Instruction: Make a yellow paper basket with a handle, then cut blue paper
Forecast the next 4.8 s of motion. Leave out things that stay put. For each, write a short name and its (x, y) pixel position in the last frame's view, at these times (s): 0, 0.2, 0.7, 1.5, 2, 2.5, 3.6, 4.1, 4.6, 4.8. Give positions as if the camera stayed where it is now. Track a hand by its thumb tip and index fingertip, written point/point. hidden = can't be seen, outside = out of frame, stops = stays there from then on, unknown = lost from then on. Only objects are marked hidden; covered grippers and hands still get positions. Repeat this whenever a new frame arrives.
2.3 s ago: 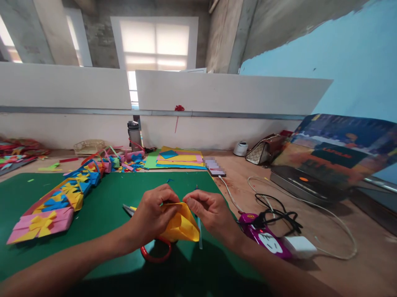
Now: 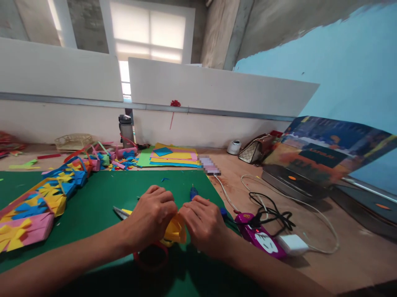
yellow paper basket with handle strip: (176, 229) (175, 230) (174, 226) (171, 205) (166, 181) (168, 190) (175, 194) (177, 195) (181, 183) (174, 185)
left hand: (176, 208)/(172, 218) (176, 209)/(171, 220) (172, 206)/(169, 217) (167, 187)/(166, 197) (163, 173)/(167, 178) (168, 178)/(170, 184) (175, 178)/(173, 187) (176, 179)/(183, 179) (149, 154)/(161, 160) (157, 159)/(173, 169)
right hand: (186, 213)/(182, 221) (189, 212)/(186, 224) (186, 203)/(189, 213) (198, 155)/(198, 167) (176, 165)/(178, 175) (177, 181)/(174, 184) (185, 187)/(180, 187) (187, 188)/(186, 193) (187, 186)/(189, 191) (190, 185)/(190, 194)

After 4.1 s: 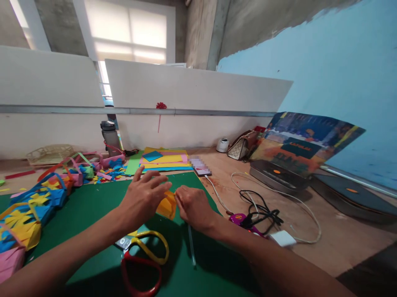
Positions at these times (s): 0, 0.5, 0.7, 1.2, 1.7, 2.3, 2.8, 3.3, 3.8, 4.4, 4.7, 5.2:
yellow paper basket with handle strip: (166, 205) (169, 192) (162, 197) (161, 202) (155, 200) (146, 186) (153, 194) (153, 193) (152, 192) (144, 184) (147, 188) (148, 191)
blue hot glue gun: (189, 225) (189, 225) (189, 225) (189, 225) (189, 225) (189, 225) (189, 225) (189, 225) (189, 225) (189, 225) (181, 211) (167, 194)
left hand: (164, 190)/(171, 188) (132, 166)/(146, 170) (139, 172)/(159, 180) (153, 185)/(160, 182) (150, 181)/(152, 182) (140, 171)/(143, 174) (148, 179)/(151, 181) (148, 178)/(153, 180) (148, 178)/(153, 179) (141, 172)/(142, 172) (142, 175)/(144, 175) (144, 181)/(149, 177)
right hand: (177, 196)/(176, 201) (176, 196)/(178, 200) (178, 195)/(180, 203) (182, 195)/(182, 206) (178, 200)/(179, 215) (179, 203)/(170, 194) (191, 160)/(192, 158) unknown

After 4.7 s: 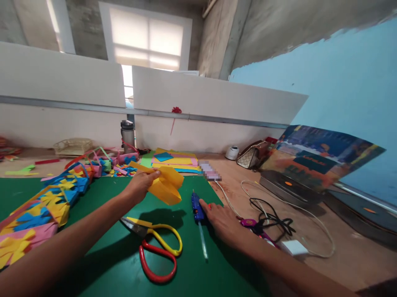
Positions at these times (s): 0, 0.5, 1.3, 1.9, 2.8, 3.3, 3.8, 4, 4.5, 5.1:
yellow paper basket with handle strip: (166, 185) (166, 188) (175, 204) stops
blue hot glue gun: (198, 209) (204, 187) (195, 201) stops
left hand: (163, 172)/(163, 173) (164, 178)/(168, 175) (171, 188)/(175, 186) (173, 188)/(177, 190) (173, 190)/(175, 193) (174, 190)/(178, 189) (174, 189)/(178, 183) (173, 190)/(177, 183) (173, 190)/(176, 182) (173, 189)/(174, 180)
right hand: (215, 217)/(200, 202) (205, 196)/(200, 183) (198, 213)/(192, 194) (200, 212)/(193, 195) stops

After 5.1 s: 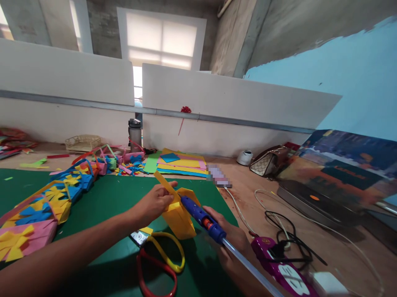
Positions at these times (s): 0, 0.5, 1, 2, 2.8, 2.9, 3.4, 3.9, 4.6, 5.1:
yellow paper basket with handle strip: (180, 214) (179, 214) (180, 216) (162, 185) (174, 236) (173, 241) (174, 248) (178, 249) stops
blue hot glue gun: (204, 219) (207, 219) (207, 219) (208, 219) (209, 242) stops
left hand: (177, 196)/(180, 185) (177, 196)/(180, 186) (178, 198)/(181, 187) (161, 176)/(165, 173) (174, 211)/(176, 216) (175, 218)/(174, 222) (172, 220)/(167, 220) (179, 221)/(179, 222) (181, 222)/(186, 230) (184, 223)/(190, 232)

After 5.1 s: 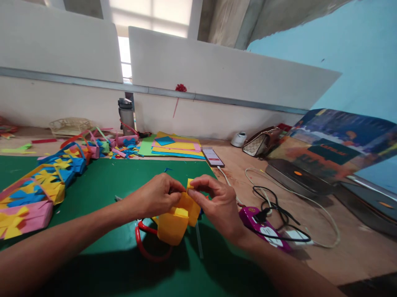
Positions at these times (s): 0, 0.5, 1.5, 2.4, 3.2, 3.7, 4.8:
yellow paper basket with handle strip: (177, 218) (178, 217) (178, 217) (178, 213) (179, 212) (180, 212) (180, 207)
left hand: (180, 197)/(186, 205) (184, 199)/(186, 206) (182, 196)/(187, 202) (184, 190)/(181, 196) (184, 194)/(186, 198) (185, 197)/(188, 200) (194, 191)/(187, 194)
right hand: (189, 189)/(190, 187) (189, 188)/(190, 187) (189, 187)/(189, 188) (191, 185)/(188, 184) (190, 192)/(191, 198) stops

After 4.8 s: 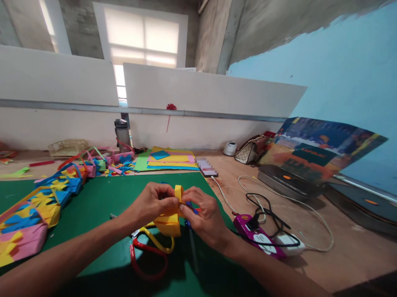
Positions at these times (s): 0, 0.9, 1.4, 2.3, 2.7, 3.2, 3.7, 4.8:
yellow paper basket with handle strip: (170, 218) (175, 214) (182, 220) (181, 222) stops
left hand: (181, 200)/(176, 205) (176, 195)/(181, 195) (178, 199)/(187, 200) (174, 202)/(174, 210) (177, 203)/(174, 211) (176, 203)/(171, 211) (175, 203)/(170, 212) (170, 203)/(168, 211)

